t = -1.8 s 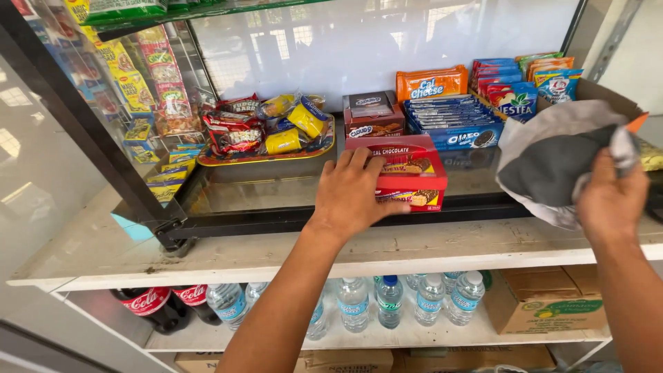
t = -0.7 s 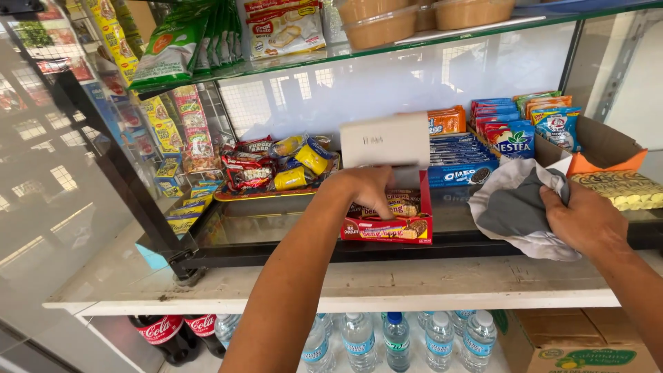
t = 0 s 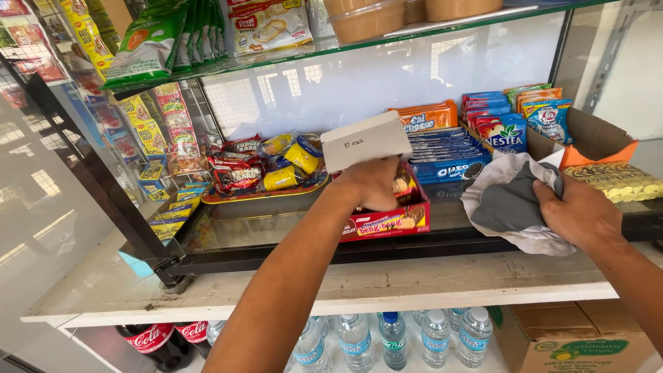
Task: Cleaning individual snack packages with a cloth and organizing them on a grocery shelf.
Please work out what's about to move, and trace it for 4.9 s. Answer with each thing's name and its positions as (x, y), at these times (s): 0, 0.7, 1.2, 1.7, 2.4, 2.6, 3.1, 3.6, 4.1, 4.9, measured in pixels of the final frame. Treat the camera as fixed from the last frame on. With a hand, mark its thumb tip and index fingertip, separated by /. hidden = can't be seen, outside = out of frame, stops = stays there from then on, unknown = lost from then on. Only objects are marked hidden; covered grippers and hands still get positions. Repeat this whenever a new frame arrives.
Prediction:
gray and white cloth: (513, 203) (523, 218) (470, 231) (465, 233) (464, 231) (462, 232) (466, 235) stops
red Beng-Beng box: (385, 207) (401, 212) (393, 212) (387, 210) (382, 210) (382, 210) (383, 213) (382, 217) (387, 211) (383, 203)
bunch of red Beng-Beng bars: (394, 186) (413, 176) (408, 187) (408, 175) (286, 178) (282, 204) (291, 214) (289, 219) (272, 226) (272, 226)
bunch of red Beng-Beng bars: hidden hidden hidden hidden (377, 202) (377, 202) (377, 202) (377, 202) (400, 195) (393, 177)
left hand: (382, 201)/(390, 174) (418, 200)/(410, 150) (409, 217)/(410, 168) (409, 197)/(405, 159) (302, 191)/(297, 143) (285, 222)/(292, 180) (309, 247)/(301, 190) (311, 226)/(300, 189) (396, 215)/(383, 203) (403, 196)/(394, 174)
right hand: (542, 187)/(550, 196) (559, 203)/(532, 186) (429, 223)/(436, 198) (429, 205)/(430, 202) (430, 202)/(432, 199) (430, 201)/(433, 200) (433, 205)/(434, 203) (432, 209)/(434, 206) (434, 207)/(436, 204) (439, 204)/(438, 204)

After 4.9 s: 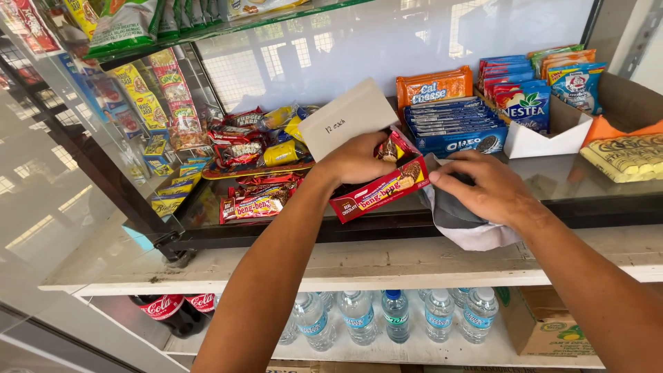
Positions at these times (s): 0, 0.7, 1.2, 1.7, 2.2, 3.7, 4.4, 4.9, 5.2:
red Beng-Beng box: (378, 178) (385, 191) (379, 189) (385, 185) (385, 185) (393, 179) (377, 187) (381, 162) (379, 162)
bunch of red Beng-Beng bars: (388, 150) (367, 134) (281, 199) (258, 220) (227, 214) (238, 211) stops
left hand: (398, 170)/(390, 147) (389, 120)/(382, 95) (282, 207)/(292, 182) (299, 255)/(270, 192) (263, 217)/(225, 183) (382, 194)/(361, 134) (350, 214)/(351, 193) (360, 180)/(356, 157) (362, 196)/(349, 155)
right hand: (436, 179)/(437, 179) (433, 176)/(437, 180) (430, 177)/(438, 179) (437, 179)/(447, 177) (436, 179)/(451, 176) (453, 184)/(449, 177) (467, 180)/(455, 176) (465, 180)/(451, 176) (469, 176)/(458, 172)

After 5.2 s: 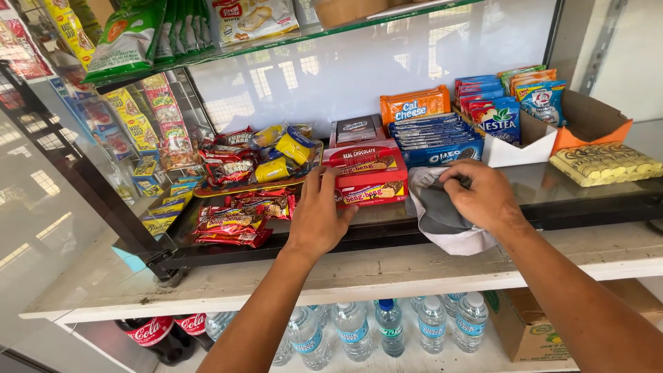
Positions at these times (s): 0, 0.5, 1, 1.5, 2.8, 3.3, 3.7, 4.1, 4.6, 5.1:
gray and white cloth: (449, 212) (449, 209) (500, 182) (486, 199) (547, 217) (540, 219) (541, 220) (542, 220) (545, 222) (548, 221)
bunch of red Beng-Beng bars: (231, 227) (238, 229) (252, 221) (250, 229) (218, 239) stops
left hand: (351, 208)/(337, 170) (252, 241)/(235, 215) (233, 248)/(228, 214) (230, 250)/(224, 221) (417, 157)/(417, 136) (440, 149)/(428, 121) (438, 141)/(422, 129) (427, 147)/(414, 121) (430, 157)/(431, 130) (433, 160)/(434, 132)
right hand: (450, 186)/(439, 183) (452, 184)/(462, 167) (520, 149)/(517, 154) (505, 163)/(515, 157) (562, 169)/(565, 169) (561, 171)/(561, 171) (563, 171)/(562, 170) (560, 173)/(559, 172) (566, 175)/(565, 173) (568, 173)/(565, 172)

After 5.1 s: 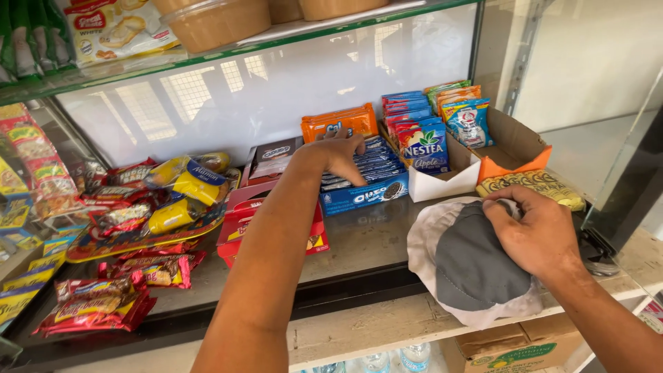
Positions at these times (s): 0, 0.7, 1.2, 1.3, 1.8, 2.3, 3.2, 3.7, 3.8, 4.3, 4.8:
gray and white cloth: (477, 261) (478, 255) (477, 256) (477, 256) (469, 257) (466, 257) (464, 259) (422, 263) (397, 266) (385, 261) (392, 250)
stack of blue Oreo packs: (359, 164) (369, 164) (364, 166) (364, 166) (354, 164) (353, 165) (360, 152) (363, 155) (364, 154) (358, 153) (357, 107)
left hand: (359, 190)/(361, 155) (365, 189)/(362, 154) (371, 191)/(361, 158) (369, 190)/(361, 155) (350, 190)/(355, 156) (346, 192)/(358, 155) (343, 177)/(353, 141) (356, 181)/(359, 143) (360, 183)/(358, 140) (364, 187)/(351, 131) (354, 169)/(339, 89)
right hand: (493, 208)/(490, 205) (500, 203)/(493, 197) (498, 205)/(490, 197) (497, 206)/(491, 199) (490, 203)/(488, 199) (487, 204)/(486, 199) (487, 205)/(486, 203) (416, 209)/(405, 184) (391, 208)/(378, 186) (381, 209)/(373, 184) (398, 198)/(394, 182)

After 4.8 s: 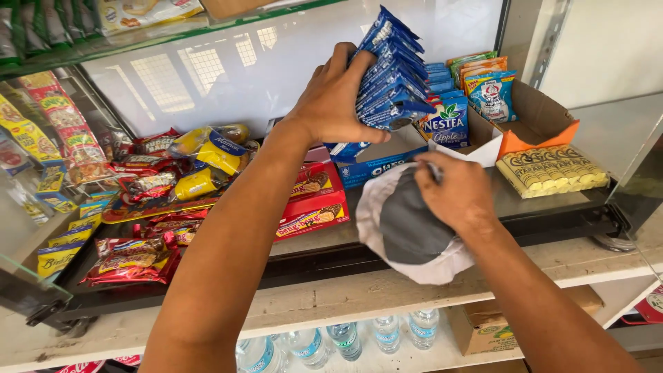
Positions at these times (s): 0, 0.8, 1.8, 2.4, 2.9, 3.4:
gray and white cloth: (414, 223) (566, 251) (631, 351) (540, 355) hidden hidden
bunch of red Beng-Beng bars: (132, 261) (132, 261) (132, 261) (132, 261) (132, 261) (159, 255)
stack of blue Oreo packs: (388, 78) (427, 199) (438, 199) (424, 201) stops
left hand: (381, 142)/(371, 59) (418, 244)/(423, 182) (460, 229)/(428, 169) (411, 250)/(409, 236) (214, 290)/(191, 269) (156, 284)/(149, 250)
right hand: (424, 172)/(420, 156) (593, 186)/(587, 180) (630, 274)/(614, 260) (527, 295)/(521, 279) unknown

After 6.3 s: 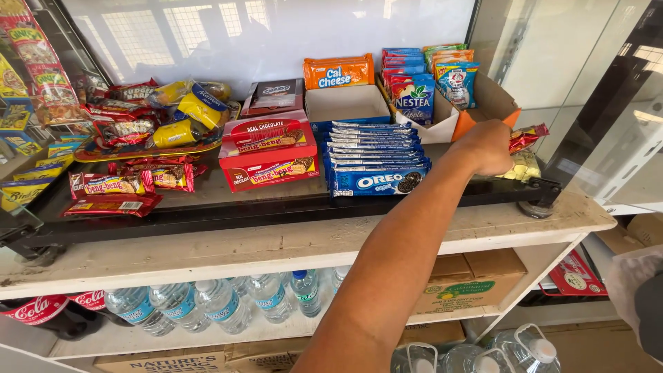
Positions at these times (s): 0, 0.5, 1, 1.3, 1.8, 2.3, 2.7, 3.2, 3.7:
gray and white cloth: hidden hidden (441, 361) (423, 331) (289, 305) (297, 219) (314, 208) (253, 207) (260, 145)
single red Beng-Beng bar: (521, 139) (525, 134) (315, 332) (291, 323) (270, 246) (270, 184) (258, 151) (249, 146) (273, 182)
left hand: (497, 162)/(500, 155) (504, 161)/(507, 138) (296, 293)/(330, 302) (259, 294)/(290, 282) (269, 244)/(286, 234) (268, 191)/(276, 178) (256, 163)/(274, 158) (233, 156)/(255, 150) (239, 162)/(249, 146)

